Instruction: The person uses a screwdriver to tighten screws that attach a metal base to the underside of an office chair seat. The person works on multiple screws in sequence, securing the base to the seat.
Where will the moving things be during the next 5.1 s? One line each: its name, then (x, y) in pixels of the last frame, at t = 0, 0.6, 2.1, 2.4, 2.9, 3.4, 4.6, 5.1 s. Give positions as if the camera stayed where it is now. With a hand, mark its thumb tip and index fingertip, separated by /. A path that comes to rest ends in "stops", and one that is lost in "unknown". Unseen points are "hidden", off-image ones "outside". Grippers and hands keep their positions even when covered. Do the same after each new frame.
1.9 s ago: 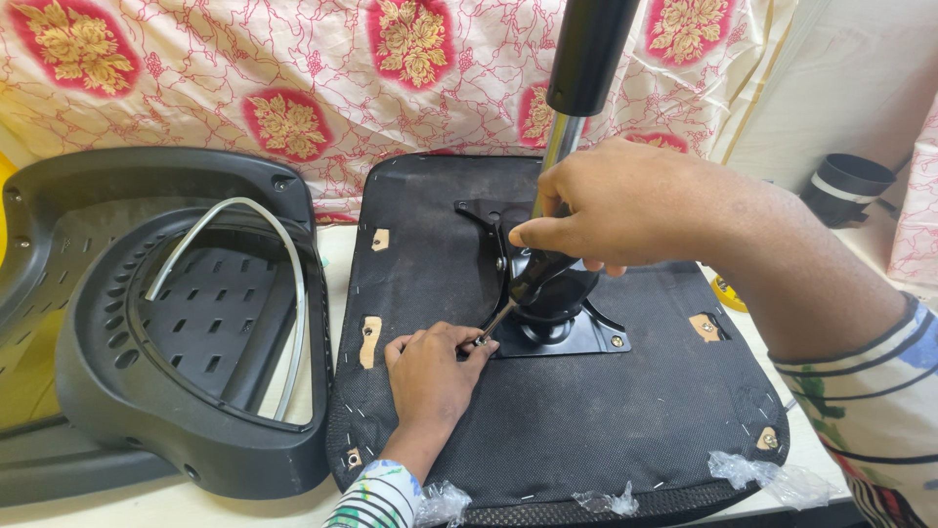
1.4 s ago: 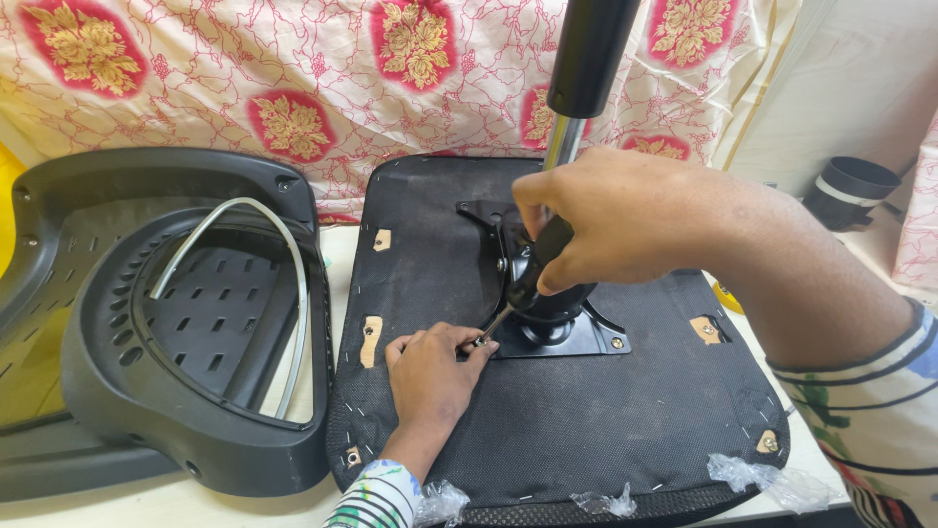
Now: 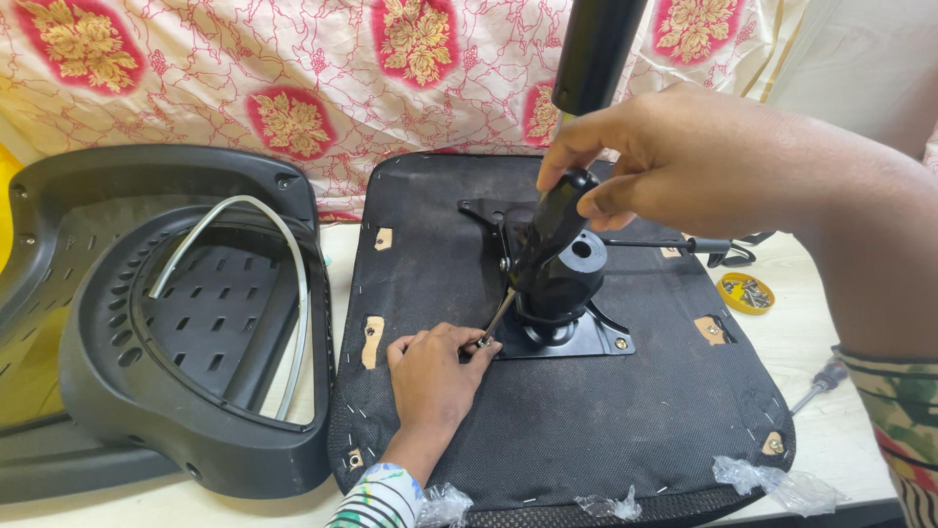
right hand: (569, 211)/(552, 187) (538, 207)/(576, 201) (541, 234)/(562, 210) (535, 224)/(546, 205) (536, 223)/(551, 204) (547, 234)/(545, 211) (530, 241)/(531, 189) (536, 264)/(506, 215)

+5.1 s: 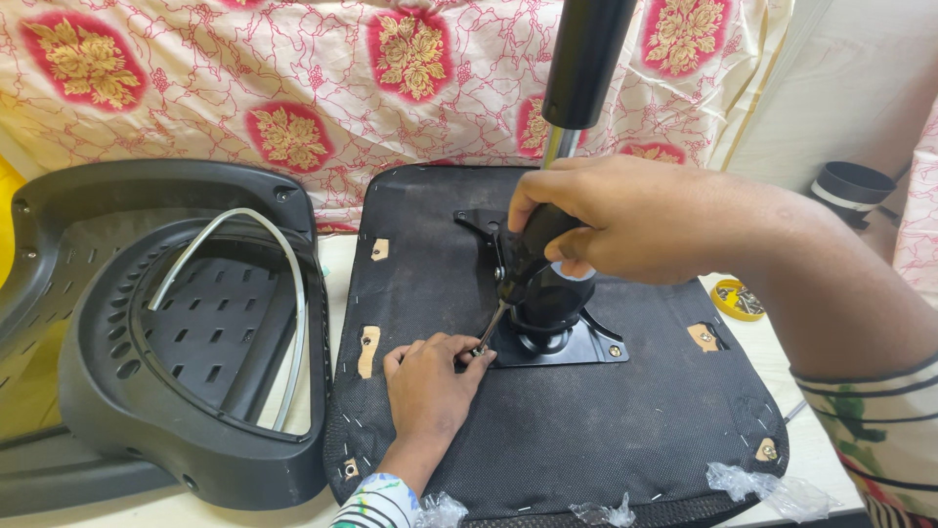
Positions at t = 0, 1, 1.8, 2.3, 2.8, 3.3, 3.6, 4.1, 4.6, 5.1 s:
right hand: (526, 272)/(497, 225) (530, 250)/(559, 214) (547, 295)/(521, 238) (540, 283)/(512, 226) (522, 283)/(526, 200) (538, 269)/(546, 225) (546, 271)/(539, 224) (549, 271)/(525, 223) (533, 283)/(517, 224) (528, 253)/(561, 221)

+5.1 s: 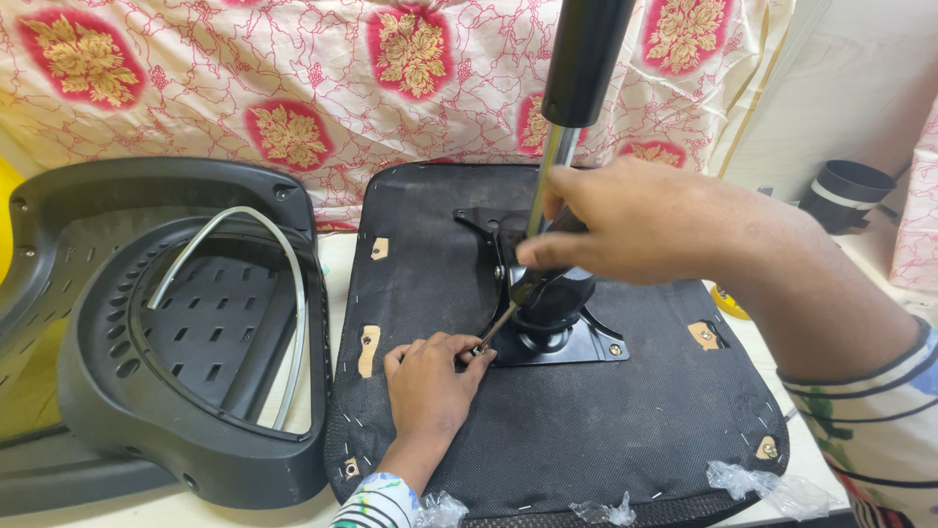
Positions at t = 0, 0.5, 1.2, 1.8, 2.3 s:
right hand: (531, 253)/(564, 220) (536, 259)/(556, 216) (533, 252)/(570, 221) (535, 271)/(540, 221) (532, 279)/(531, 215)

